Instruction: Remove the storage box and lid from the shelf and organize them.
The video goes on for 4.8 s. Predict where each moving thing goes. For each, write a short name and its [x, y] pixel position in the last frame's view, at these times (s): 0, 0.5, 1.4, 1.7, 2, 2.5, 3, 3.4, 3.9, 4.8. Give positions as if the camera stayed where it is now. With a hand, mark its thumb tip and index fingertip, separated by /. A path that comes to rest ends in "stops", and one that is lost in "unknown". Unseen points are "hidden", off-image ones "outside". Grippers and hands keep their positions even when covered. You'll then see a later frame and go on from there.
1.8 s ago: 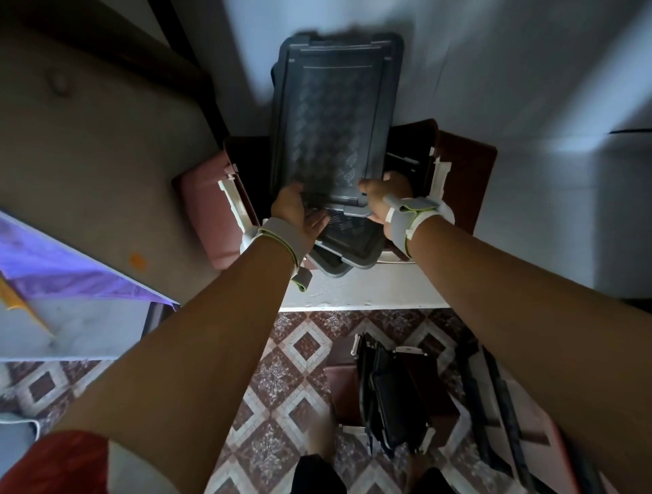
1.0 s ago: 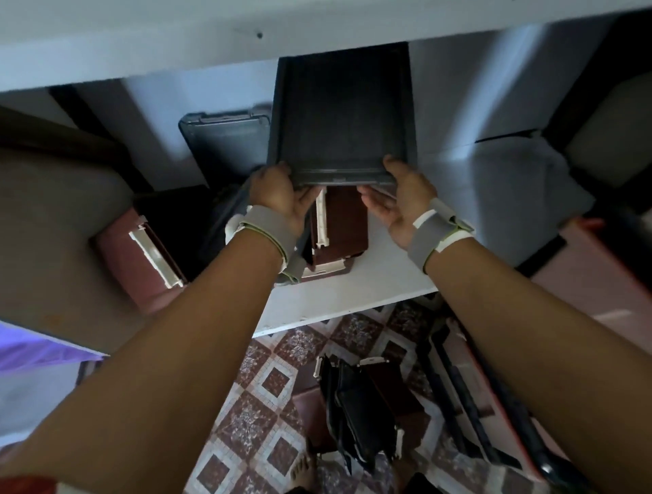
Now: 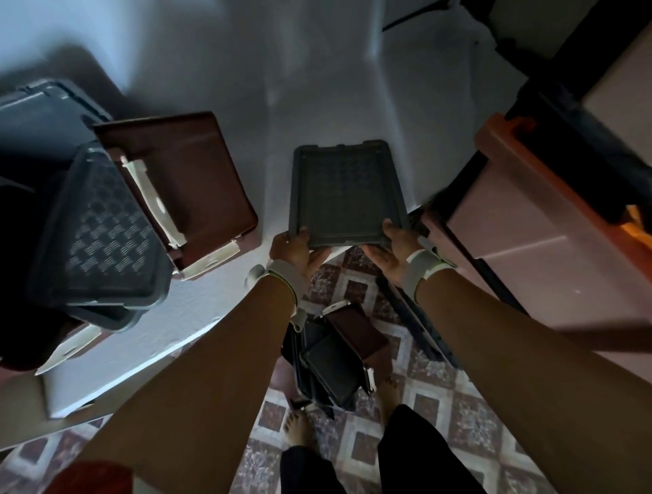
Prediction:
gray plastic lid: [346, 194] [343, 191] [317, 208] [317, 208] [317, 208] [317, 208] [317, 208] [317, 208] hidden hidden
gray plastic lid: [104, 229] [104, 229] [94, 238] [81, 236] [57, 241] outside [33, 103] [314, 117] [348, 199] [345, 185]
left hand: [308, 229]/[308, 230] [316, 243]/[314, 243] [82, 322]/[89, 320] [61, 299]/[87, 294] outside/[2, 260] outside outside [251, 200]/[245, 185] [311, 249]/[307, 252] [310, 255]/[319, 261]
right hand: [381, 221]/[379, 226] [377, 218]/[376, 226] [136, 290]/[143, 299] [109, 288]/[101, 296] [105, 291]/[85, 301] [33, 317]/[12, 335] [150, 179]/[156, 173] [375, 195]/[370, 198] [393, 244]/[395, 242] [369, 244]/[366, 247]

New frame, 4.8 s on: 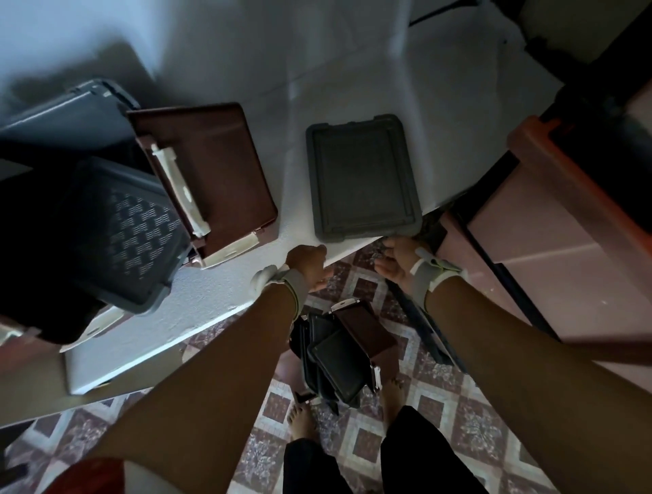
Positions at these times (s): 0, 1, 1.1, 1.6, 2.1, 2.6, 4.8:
gray plastic lid: [122, 234] [80, 241] [70, 243] [59, 248] [29, 270] [38, 261] [361, 174]
left hand: [325, 251]/[334, 257] [100, 288]/[114, 298] [99, 279]/[100, 301] [92, 274]/[94, 288] [20, 308]/[38, 299] [16, 358]/[32, 336] [334, 233]/[317, 230]
right hand: [385, 242]/[381, 244] [138, 289]/[135, 291] [126, 290]/[124, 297] [117, 275]/[120, 286] [90, 270]/[99, 299] outside [405, 215]/[419, 210]

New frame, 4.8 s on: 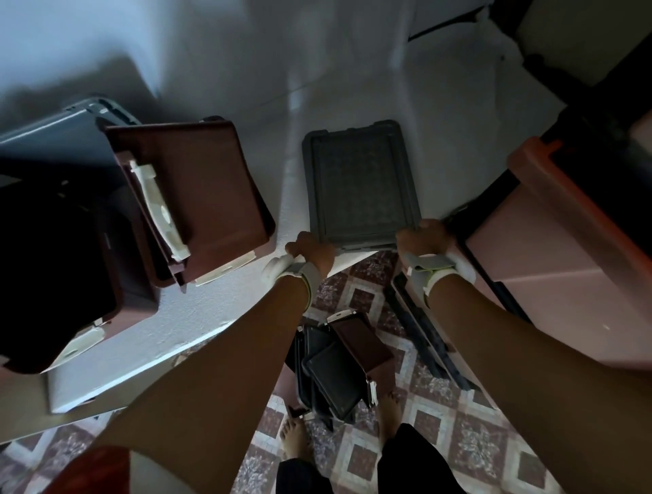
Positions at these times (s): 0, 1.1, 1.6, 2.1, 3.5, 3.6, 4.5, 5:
gray plastic lid: [361, 186] [350, 226] [350, 226] [350, 226] [350, 226] [350, 226] hidden hidden
gray plastic lid: [56, 145] [56, 145] [58, 151] [68, 148] [317, 91] [348, 123] [361, 182] [347, 193]
left hand: [333, 246]/[315, 243] outside/[2, 233] unknown
right hand: [404, 230]/[419, 224] [46, 190]/[38, 205] [30, 167]/[41, 110] [44, 139]/[60, 114] [391, 183]/[392, 165] [412, 205]/[409, 190] [406, 234]/[417, 231] [288, 188]/[286, 201]

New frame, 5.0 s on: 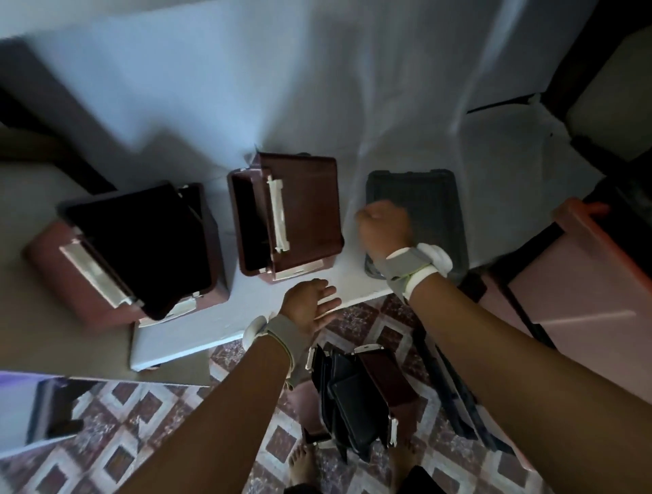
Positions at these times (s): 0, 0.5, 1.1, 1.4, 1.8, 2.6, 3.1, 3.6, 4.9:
maroon storage box with white latches: [297, 211] [275, 197] [286, 197] [346, 201] [351, 255] [313, 321] [304, 288] [302, 290] [284, 269]
left hand: [324, 283]/[333, 284] [269, 296]/[275, 277] [291, 264]/[299, 262] [296, 246]/[303, 245] [261, 250]/[245, 251] [230, 346]/[214, 338] [222, 301]/[203, 289] [231, 307]/[193, 307] [413, 255]/[397, 254]
right hand: [365, 211]/[360, 223] [251, 191]/[265, 237] [297, 197]/[322, 205] [418, 216]/[414, 217] [441, 278]/[442, 280] [373, 298]/[378, 304] [358, 260]/[368, 261] [354, 259]/[365, 268] [456, 251]/[468, 251]

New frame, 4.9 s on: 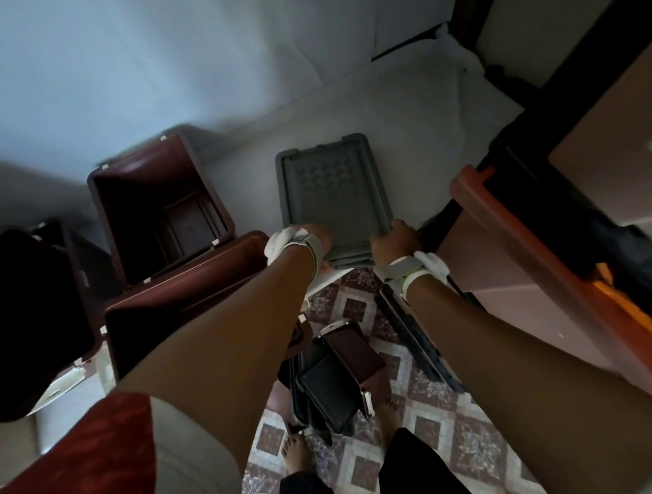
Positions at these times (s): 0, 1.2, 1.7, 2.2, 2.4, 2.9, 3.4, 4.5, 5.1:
gray plastic lid: [334, 199] hidden outside outside outside outside outside outside hidden
maroon storage box with white latches: [188, 300] [188, 300] [187, 286] [186, 270] [190, 263] hidden hidden [231, 384] outside
left hand: [334, 246]/[321, 247] [36, 328]/[51, 315] [100, 383]/[89, 373] [116, 396]/[112, 370] [112, 381]/[110, 356] [112, 363]/[100, 343] [117, 380]/[105, 371] [112, 391]/[133, 410] outside
right hand: [379, 232]/[393, 226] [218, 243]/[262, 198] [280, 298]/[286, 283] [291, 309]/[294, 298] [283, 294]/[287, 286] [281, 276]/[287, 267] [290, 292]/[296, 287] [302, 330]/[318, 338] [380, 428]/[378, 394]

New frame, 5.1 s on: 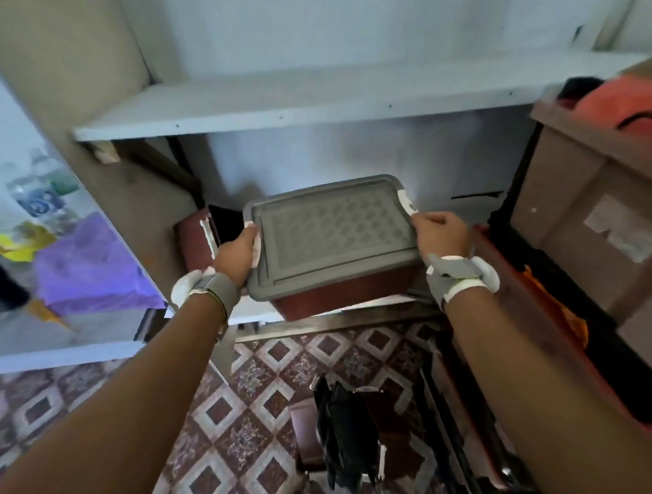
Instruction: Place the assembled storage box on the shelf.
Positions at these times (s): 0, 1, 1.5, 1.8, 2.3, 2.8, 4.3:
gray plastic lid: [331, 232] outside [75, 3] [70, 10] [84, 14] hidden hidden
maroon storage box with white latches: [341, 285] [175, 81] [112, 70] [107, 68] [109, 67] [132, 73] hidden
maroon storage box with white latches: [286, 182] [286, 182] [286, 182] [286, 182] [286, 182] [286, 182] [324, 243]
left hand: [259, 217]/[258, 246] [88, 9]/[96, 57] [34, 8]/[42, 54] [26, 7]/[34, 56] [77, 61]/[63, 97] [258, 177]/[259, 179] [302, 259]/[303, 267]
right hand: [416, 210]/[416, 218] [220, 26]/[223, 28] [132, 12]/[144, 26] [127, 15]/[134, 28] outside/[169, 43] [290, 154]/[287, 166] [338, 270]/[340, 273]

